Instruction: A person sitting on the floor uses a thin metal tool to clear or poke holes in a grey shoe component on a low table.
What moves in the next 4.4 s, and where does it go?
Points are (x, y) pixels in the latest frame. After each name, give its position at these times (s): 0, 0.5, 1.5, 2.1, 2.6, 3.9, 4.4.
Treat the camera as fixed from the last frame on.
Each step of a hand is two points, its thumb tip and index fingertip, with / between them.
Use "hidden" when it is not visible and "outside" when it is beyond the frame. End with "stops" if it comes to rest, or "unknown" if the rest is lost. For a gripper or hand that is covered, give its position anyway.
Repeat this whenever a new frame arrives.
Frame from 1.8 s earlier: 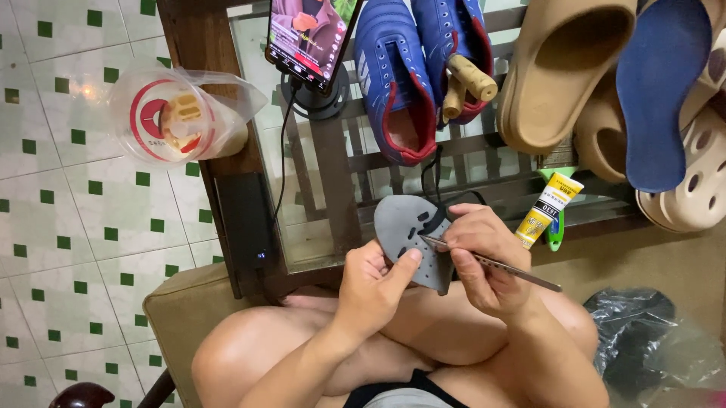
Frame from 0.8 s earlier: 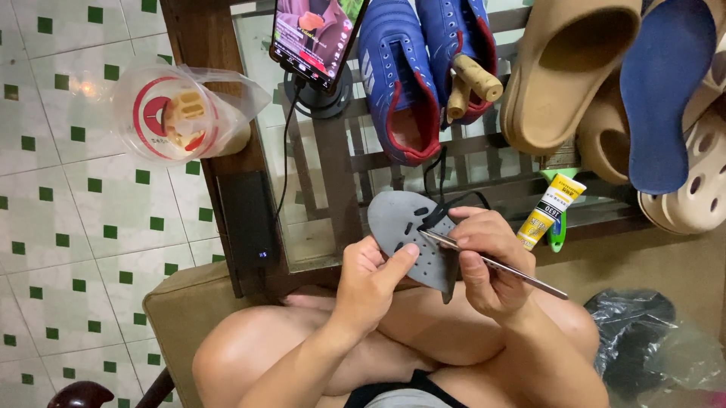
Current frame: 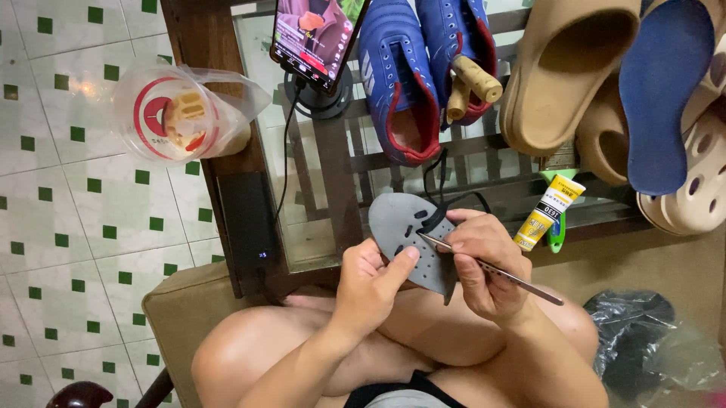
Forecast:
left hand: (410, 256)/(419, 246) (417, 251)/(422, 250) (428, 245)/(426, 255) (413, 255)/(422, 246) (412, 255)/(422, 246) (426, 244)/(426, 251) (425, 246)/(429, 250)
right hand: (454, 256)/(453, 252) (465, 255)/(461, 250) (464, 256)/(457, 248) (466, 256)/(469, 251) (463, 256)/(467, 252) (470, 255)/(463, 245) (468, 257)/(460, 248)

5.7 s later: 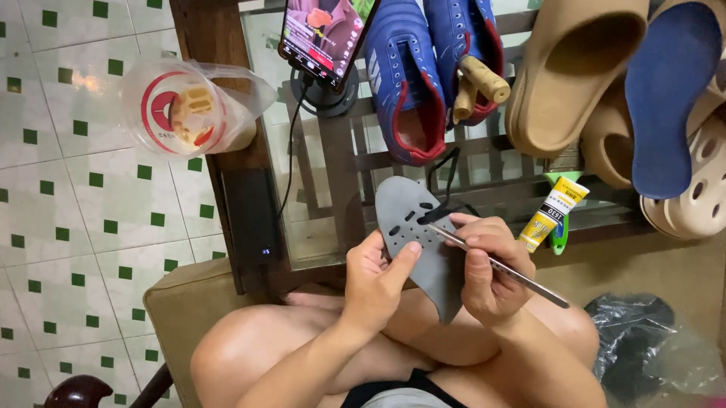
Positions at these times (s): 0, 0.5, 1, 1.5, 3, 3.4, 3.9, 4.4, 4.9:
thin metal tweezers: (498, 265) (493, 267) (487, 271) (492, 274) (490, 274) (488, 273) (494, 268) (509, 251) (495, 251)
left hand: (418, 246)/(421, 236) (421, 250)/(424, 240) (420, 246)/(424, 251) (410, 251)/(418, 246) (415, 247)/(422, 240) (416, 246)/(423, 242) (415, 249)/(422, 245) (411, 239)/(415, 238) (411, 240)/(415, 237)
right hand: (475, 250)/(464, 241) (469, 253)/(462, 244) (460, 257)/(454, 249) (458, 258)/(460, 253) (469, 260)/(461, 250) (463, 259)/(454, 250) (458, 254)/(458, 249) (484, 253)/(475, 240) (467, 248)/(464, 235)

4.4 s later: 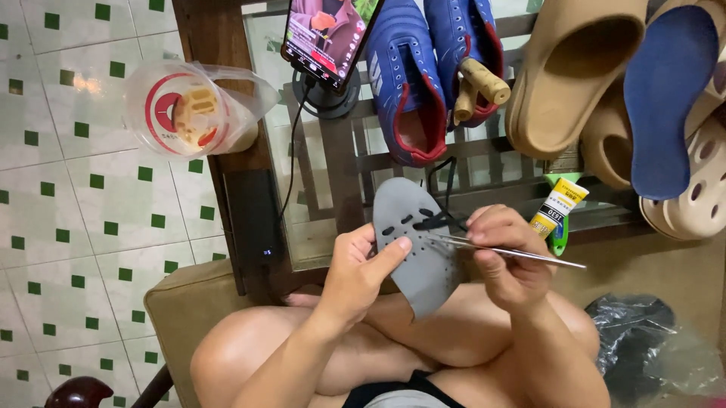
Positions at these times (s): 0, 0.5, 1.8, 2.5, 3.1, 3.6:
thin metal tweezers: (507, 252) (493, 252) (491, 258) (484, 272) (496, 259) (492, 263)
right hand: (482, 254)/(473, 241) (466, 248)/(462, 236) (467, 251)/(460, 243) (451, 260)/(448, 255) (475, 249)/(469, 246) (470, 251)/(464, 247)

